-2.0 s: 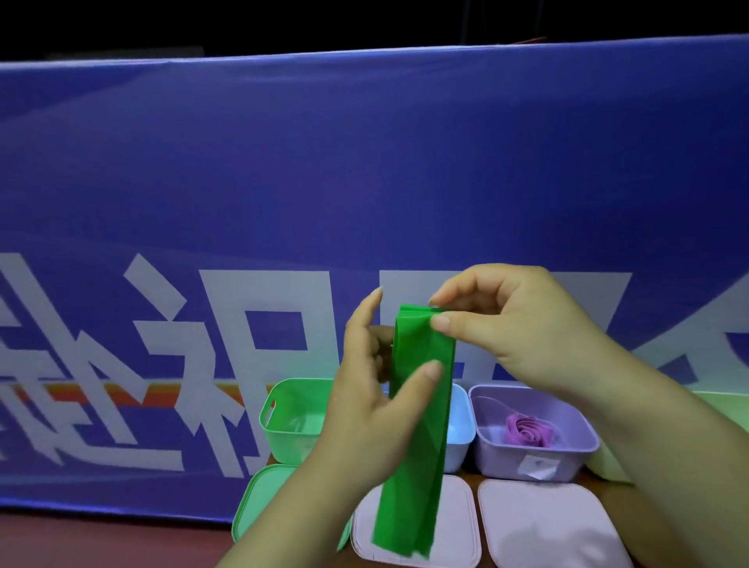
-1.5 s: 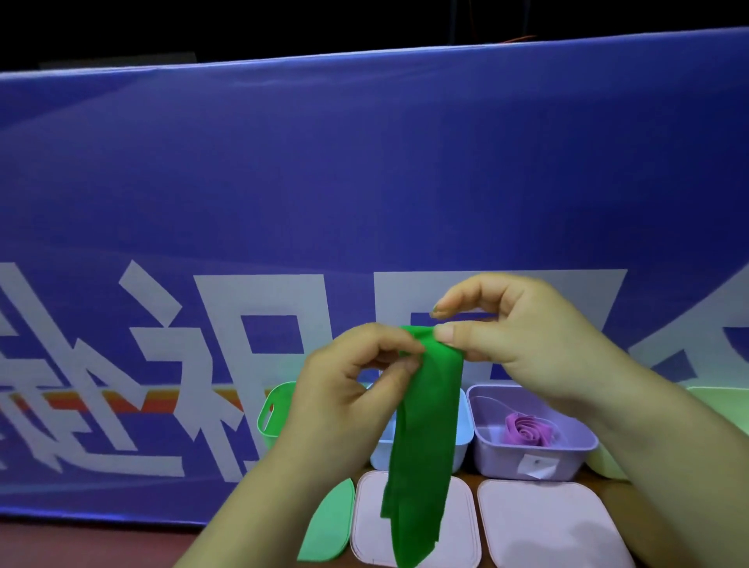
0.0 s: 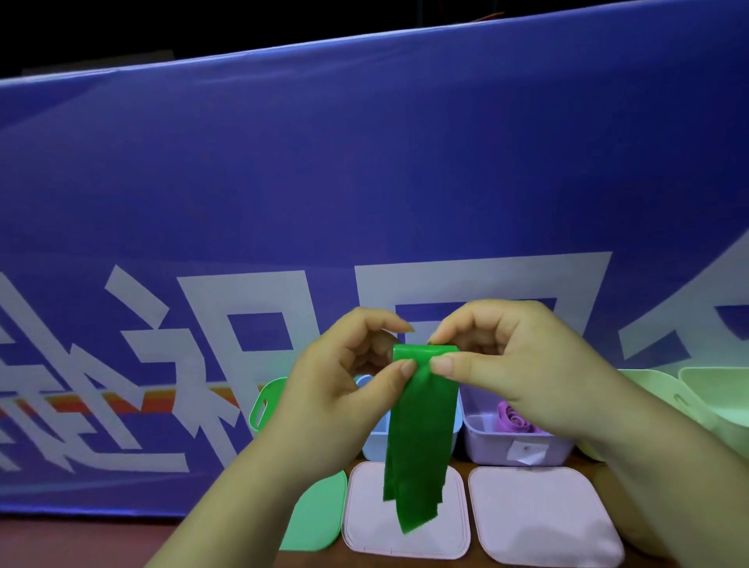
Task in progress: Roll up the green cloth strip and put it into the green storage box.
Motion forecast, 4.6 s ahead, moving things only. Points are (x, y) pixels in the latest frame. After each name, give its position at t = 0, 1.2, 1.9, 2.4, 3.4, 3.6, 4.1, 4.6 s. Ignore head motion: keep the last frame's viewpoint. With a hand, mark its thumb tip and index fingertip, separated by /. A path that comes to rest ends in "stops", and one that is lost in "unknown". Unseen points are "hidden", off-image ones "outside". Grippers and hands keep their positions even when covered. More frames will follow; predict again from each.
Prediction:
green cloth strip: (421, 427) (275, 492) (230, 476) (224, 499) (216, 484) (222, 483) (224, 479) (232, 461)
left hand: (410, 365)/(416, 336) (283, 422)/(287, 397) (240, 421)/(242, 409) (241, 426)/(246, 407) (232, 439)/(234, 414) (227, 431)/(237, 407) (243, 414)/(242, 398) (244, 414)/(246, 395)
right hand: (433, 362)/(429, 349) (300, 430)/(300, 403) (250, 426)/(245, 407) (255, 431)/(251, 414) (251, 426)/(248, 410) (245, 441)/(235, 412) (258, 418)/(241, 401) (266, 397)/(258, 387)

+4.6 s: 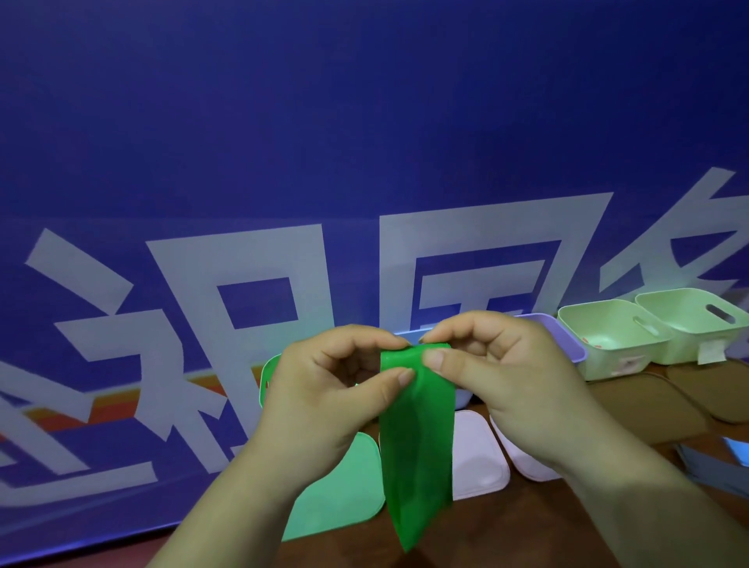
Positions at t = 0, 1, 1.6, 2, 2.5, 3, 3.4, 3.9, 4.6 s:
green cloth strip: (418, 436) (384, 426) (380, 414) (389, 421) (400, 435) (399, 412) (403, 432) stops
left hand: (406, 380)/(409, 355) (375, 355)/(374, 333) (378, 363)/(383, 330) (380, 358)/(380, 327) (384, 357)/(388, 332) (392, 368)/(397, 332) (391, 369)/(392, 333) (394, 367)/(398, 338) (404, 373)/(403, 334)
right hand: (428, 355)/(424, 343) (392, 361)/(390, 335) (401, 344)/(395, 331) (400, 359)/(398, 328) (409, 363)/(405, 332) (432, 357)/(416, 331) (416, 361)/(413, 327) (416, 375)/(415, 339) (436, 372)/(418, 337)

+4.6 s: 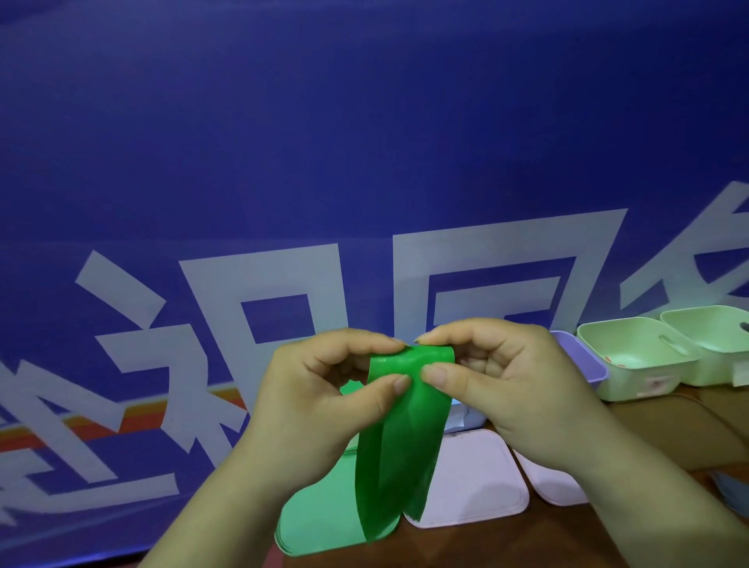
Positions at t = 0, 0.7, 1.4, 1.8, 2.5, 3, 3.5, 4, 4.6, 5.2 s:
green cloth strip: (404, 433) (412, 434) (409, 421) (407, 406) (415, 401) (417, 405) (413, 412) (416, 403) (407, 392) (416, 383)
left hand: (405, 377)/(405, 341) (400, 370)/(405, 341) (411, 375)/(410, 336) (401, 366)/(406, 337) (418, 378)/(409, 323) (415, 375)/(417, 337) (410, 361)/(413, 343) (412, 380)/(412, 340) (402, 359)/(403, 336) (411, 380)/(411, 332)
right hand: (435, 377)/(420, 345) (430, 380)/(423, 337) (438, 361)/(425, 339) (425, 378)/(420, 335) (438, 369)/(429, 335) (442, 366)/(429, 333) (428, 381)/(427, 336) (448, 358)/(429, 338) (425, 381)/(425, 329) (443, 357)/(435, 338)

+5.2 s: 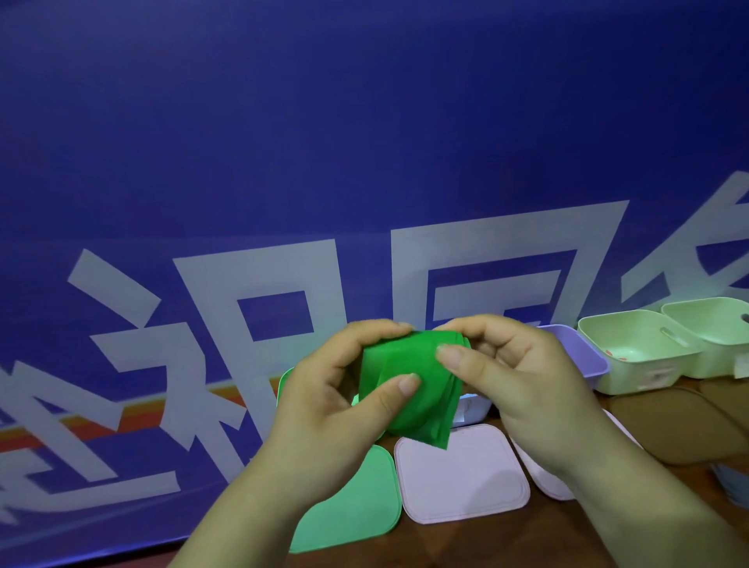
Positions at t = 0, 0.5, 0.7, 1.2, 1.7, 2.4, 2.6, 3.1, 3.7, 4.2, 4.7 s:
green cloth strip: (415, 384) (416, 377) (418, 380) (428, 392) (416, 383) (412, 386) (397, 382) (368, 377) (338, 399) (349, 411) (347, 404)
left hand: (411, 381)/(410, 332) (412, 367)/(408, 339) (409, 363)/(411, 344) (420, 384)/(422, 342) (408, 366)/(406, 350) (411, 398)/(407, 362) (401, 384)/(394, 358) (367, 388)/(364, 363) (335, 399)/(342, 387) (346, 417)/(357, 398) (355, 400)/(351, 375)
right hand: (443, 357)/(434, 337) (436, 370)/(434, 330) (446, 378)/(435, 339) (451, 366)/(437, 350) (437, 386)/(426, 341) (435, 377)/(422, 358) (422, 387)/(412, 357) (387, 387)/(383, 367) (371, 400)/(377, 379) (373, 404)/(381, 393) (397, 408)/(405, 395)

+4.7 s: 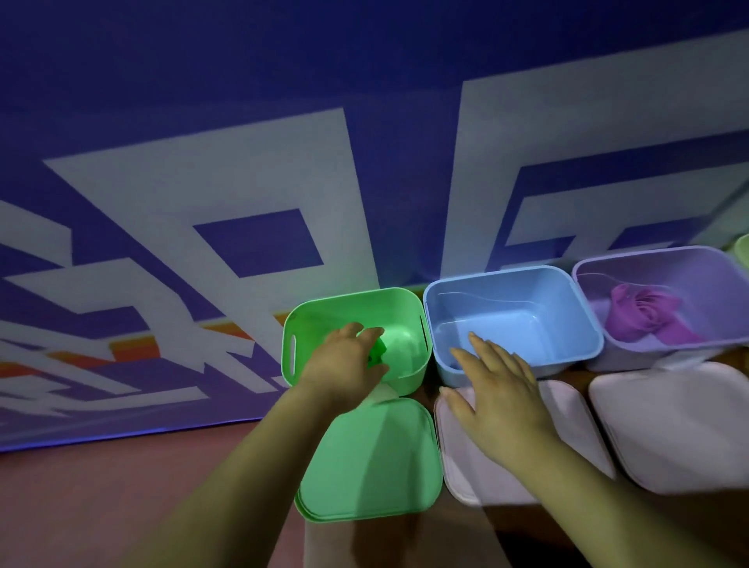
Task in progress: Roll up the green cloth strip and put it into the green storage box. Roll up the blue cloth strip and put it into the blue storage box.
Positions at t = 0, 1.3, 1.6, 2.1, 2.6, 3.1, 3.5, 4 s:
left hand: (385, 365)/(379, 325) outside outside outside outside outside outside outside
right hand: (448, 390)/(456, 360) outside outside outside outside outside outside outside

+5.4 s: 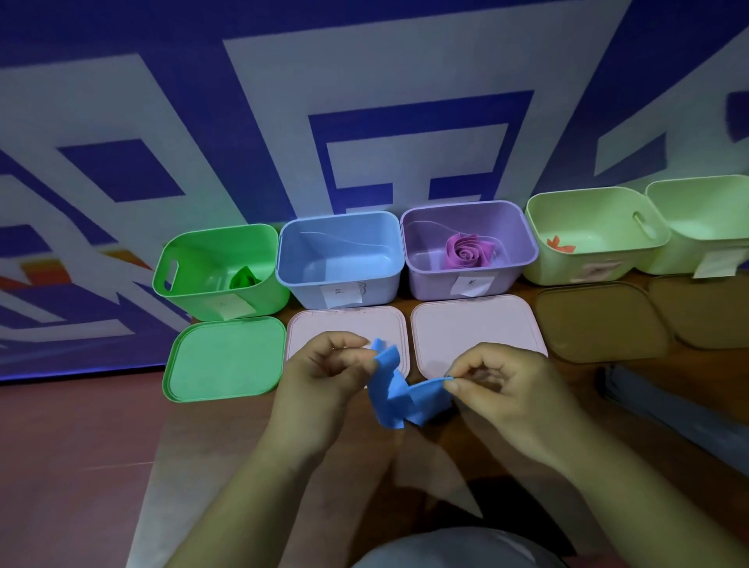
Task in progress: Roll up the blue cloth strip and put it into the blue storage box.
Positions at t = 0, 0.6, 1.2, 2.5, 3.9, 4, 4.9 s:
blue cloth strip: (387, 384) (410, 374) (412, 372) (327, 392) (347, 366) (370, 366) (612, 390)
blue cloth strip: hidden (427, 413) (427, 413) (427, 413) (422, 389) (426, 382) (540, 386)
left hand: (371, 363)/(367, 347) (394, 343)/(394, 326) (406, 346)/(400, 329) (300, 363)/(301, 357) (327, 338)/(326, 332) (352, 334)/(354, 327) (657, 329)/(632, 309)
right hand: (451, 385)/(453, 381) (427, 358)/(426, 355) (428, 344)/(426, 337) (368, 339)/(366, 337) (399, 346)/(399, 341) (422, 348)/(422, 342) (659, 328)/(731, 328)

